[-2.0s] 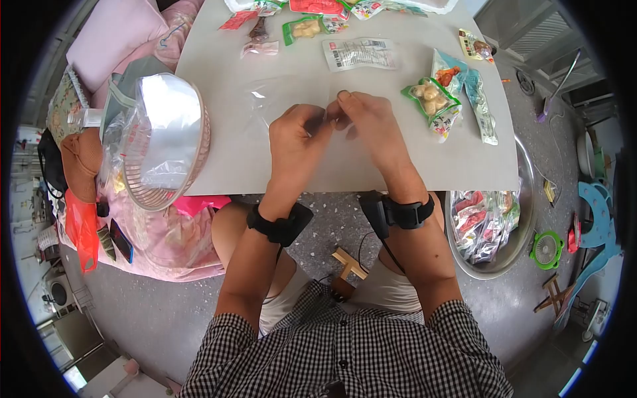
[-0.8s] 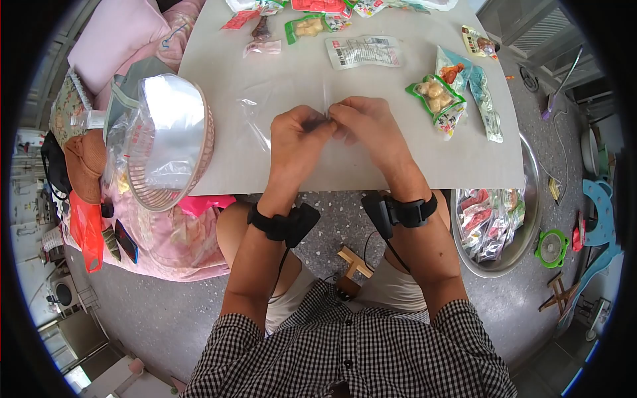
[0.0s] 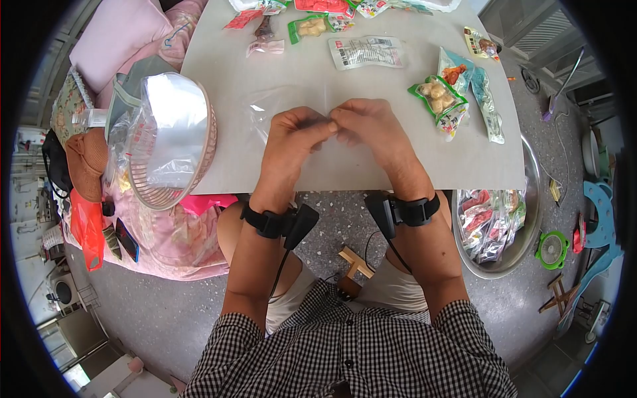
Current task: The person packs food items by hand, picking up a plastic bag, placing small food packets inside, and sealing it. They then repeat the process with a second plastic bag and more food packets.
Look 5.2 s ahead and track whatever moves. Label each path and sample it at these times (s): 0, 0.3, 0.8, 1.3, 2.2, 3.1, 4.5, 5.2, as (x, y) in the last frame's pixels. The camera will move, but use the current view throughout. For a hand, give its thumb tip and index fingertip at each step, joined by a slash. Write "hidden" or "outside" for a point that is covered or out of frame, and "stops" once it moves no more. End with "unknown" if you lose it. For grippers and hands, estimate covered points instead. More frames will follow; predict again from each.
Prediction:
clear plastic bag: (284, 107) (285, 108) (289, 101) (292, 96) (310, 80) (307, 84) (306, 90) (272, 97)
left hand: (337, 126)/(329, 128) (337, 133)/(332, 135) (328, 126)/(319, 128) (308, 120)/(302, 120) (288, 109)/(285, 107) (285, 116)/(286, 105) (306, 136)/(315, 108) (301, 139)/(296, 113)
right hand: (336, 113)/(330, 120) (341, 119)/(335, 122) (337, 119)/(336, 119) (350, 111)/(357, 112) (309, 137)/(309, 133) (315, 128)/(318, 120) (350, 93)/(346, 86) (456, 92)/(469, 86)

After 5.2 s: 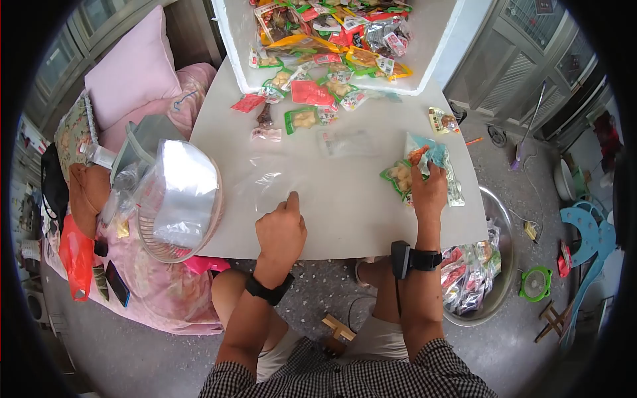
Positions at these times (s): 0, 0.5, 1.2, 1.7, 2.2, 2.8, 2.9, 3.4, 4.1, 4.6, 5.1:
clear plastic bag: (274, 181) (275, 181) (280, 186) (274, 185) (272, 186) (263, 192) (260, 192) (284, 195) (294, 187) (304, 189) (301, 189)
teal chicken leg packet: (421, 156) (419, 158) (396, 187) (350, 179) (331, 171) (302, 184) (302, 182) (290, 190) (294, 183) stops
teal chicken leg packet: (453, 182) (453, 182) (453, 182) (453, 182) (453, 182) (453, 182) (453, 182) (453, 182) (453, 182) (442, 165) (460, 161)
green-edged snack packet: (400, 179) (359, 173) stops
left hand: (295, 217)/(292, 196) (293, 215)/(291, 193) (287, 216)/(287, 195) (296, 218)/(296, 195) (296, 215)/(293, 190) (293, 213)/(291, 192) (291, 214)/(289, 192) (310, 233)/(325, 211) (309, 235)/(314, 217) (305, 224)/(306, 219) (305, 223)/(304, 219)
right hand: (418, 171)/(429, 164) (409, 162)/(425, 157) (405, 172)/(406, 181) (372, 174)/(368, 180) (349, 180)/(344, 178) (316, 194)/(311, 199) (325, 192)/(324, 203) (330, 206)/(326, 209) (324, 200)/(320, 204) (441, 182)/(455, 170) (460, 182)/(452, 179)

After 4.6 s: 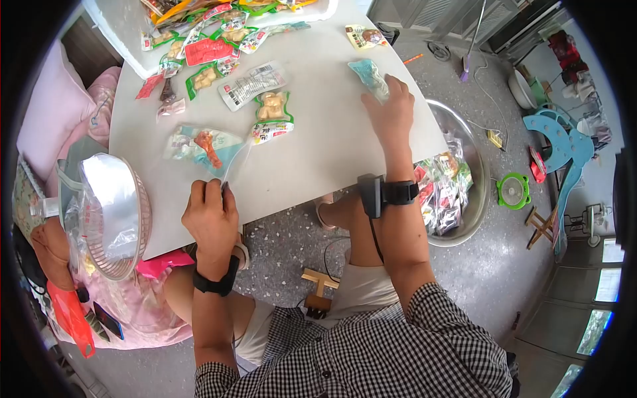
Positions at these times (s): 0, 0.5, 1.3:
clear plastic bag: (207, 151) (206, 151) (194, 158)
teal chicken leg packet: (205, 148) (204, 149) (194, 155)
teal chicken leg packet: (370, 80) (391, 70) (294, 184)
right hand: (372, 96)/(385, 80) (394, 91)/(383, 90) (307, 172)/(300, 173)

